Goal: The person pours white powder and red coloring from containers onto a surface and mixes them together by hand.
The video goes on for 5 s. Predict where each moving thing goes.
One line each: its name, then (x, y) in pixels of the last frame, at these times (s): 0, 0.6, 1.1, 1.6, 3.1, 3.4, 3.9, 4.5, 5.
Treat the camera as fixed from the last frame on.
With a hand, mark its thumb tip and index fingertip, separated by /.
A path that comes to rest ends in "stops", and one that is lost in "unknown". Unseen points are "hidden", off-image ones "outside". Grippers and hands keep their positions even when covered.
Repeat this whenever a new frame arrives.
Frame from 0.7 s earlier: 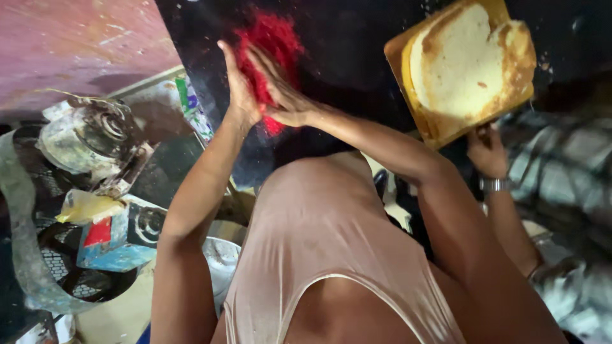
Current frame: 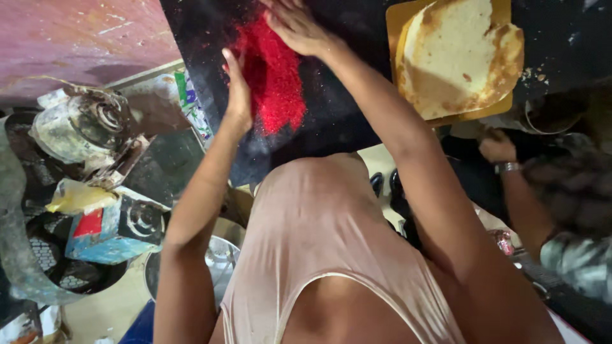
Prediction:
pile of red powder: (274, 75) (267, 78) (263, 72) (260, 65) (282, 55) (283, 65) (286, 72) (276, 68) (275, 72)
left hand: (228, 59)/(248, 54) (219, 58)/(255, 42) (210, 48)/(251, 36) (206, 41)/(254, 31) (235, 40)/(273, 39) (242, 29)/(283, 25) (257, 33)/(293, 27) (239, 35)/(283, 34) (235, 44)/(262, 39)
right hand: (268, 28)/(261, 5) (254, 78)/(246, 41) (247, 83)/(235, 38) (246, 75)/(240, 34) (260, 84)/(267, 37) (280, 75)/(283, 32) (289, 66)/(295, 31) (280, 73)/(276, 29) (285, 9)/(279, 5)

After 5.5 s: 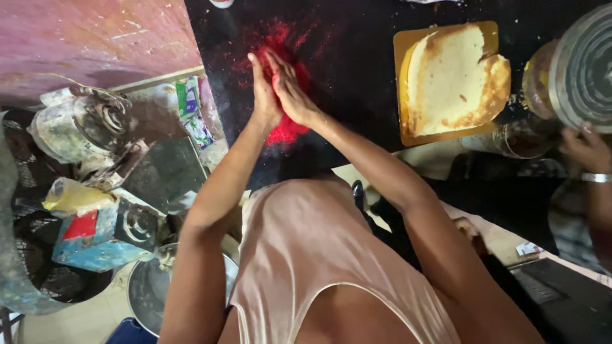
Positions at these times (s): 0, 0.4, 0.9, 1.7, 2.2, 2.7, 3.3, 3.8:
pile of red powder: (280, 89) (281, 85) (282, 83) (266, 73) (284, 83) (278, 68) (267, 77) (267, 77)
left hand: (252, 57)/(274, 46) (243, 54)/(279, 44) (229, 38)/(268, 24) (275, 33)/(279, 4) (261, 32)/(297, 23) (266, 45)/(293, 38) (283, 25)/(277, 4) (273, 55)/(240, 23)
right hand: (280, 71)/(270, 47) (278, 79)/(270, 48) (282, 57)/(276, 35) (332, 36)/(298, 22) (289, 41)/(301, 9) (299, 46)/(301, 22) (321, 52)/(309, 29) (264, 33)/(213, 35)

